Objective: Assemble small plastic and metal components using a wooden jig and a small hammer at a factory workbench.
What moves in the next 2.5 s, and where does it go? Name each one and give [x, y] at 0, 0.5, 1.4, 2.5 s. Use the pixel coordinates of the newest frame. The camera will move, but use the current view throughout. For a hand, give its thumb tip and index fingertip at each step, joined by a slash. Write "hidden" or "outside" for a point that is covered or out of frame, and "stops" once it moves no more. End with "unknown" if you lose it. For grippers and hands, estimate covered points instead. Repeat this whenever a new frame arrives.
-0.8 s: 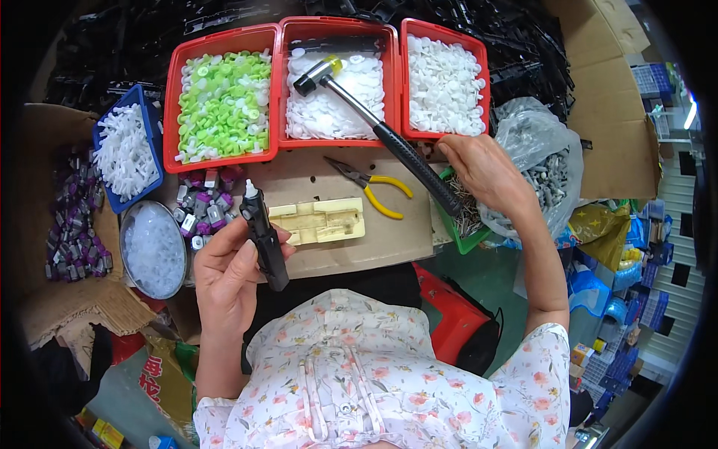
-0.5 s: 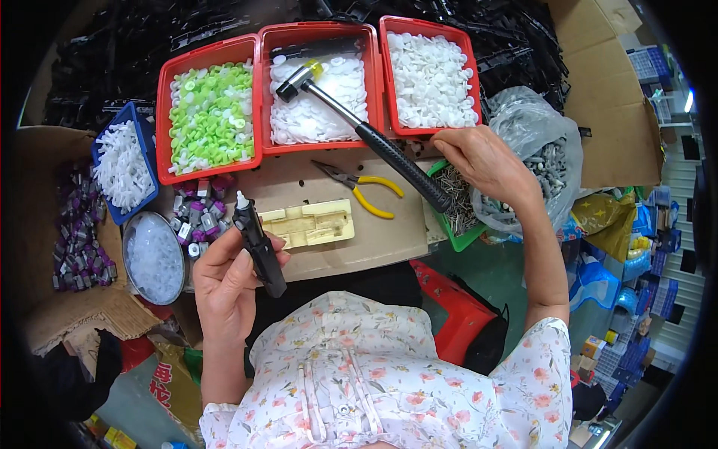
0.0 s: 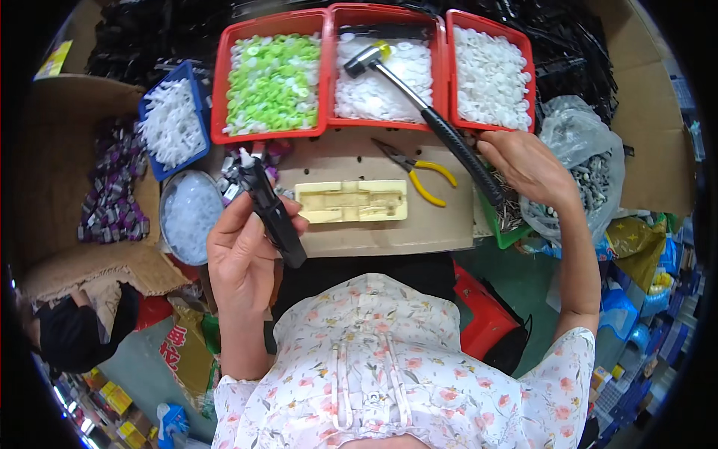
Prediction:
black plastic assembly with white tip: [271, 211] [226, 231] [251, 236] [249, 209]
green basket of metal pins: [505, 209] [505, 209] [498, 182] [507, 211]
left hand: [249, 218]/[262, 183] [196, 231]/[223, 195] [219, 227]/[253, 194] [219, 197]/[252, 174]
right hand: [483, 144]/[496, 154] [520, 151]/[514, 133] [506, 234]/[511, 227] [515, 263]/[513, 245]

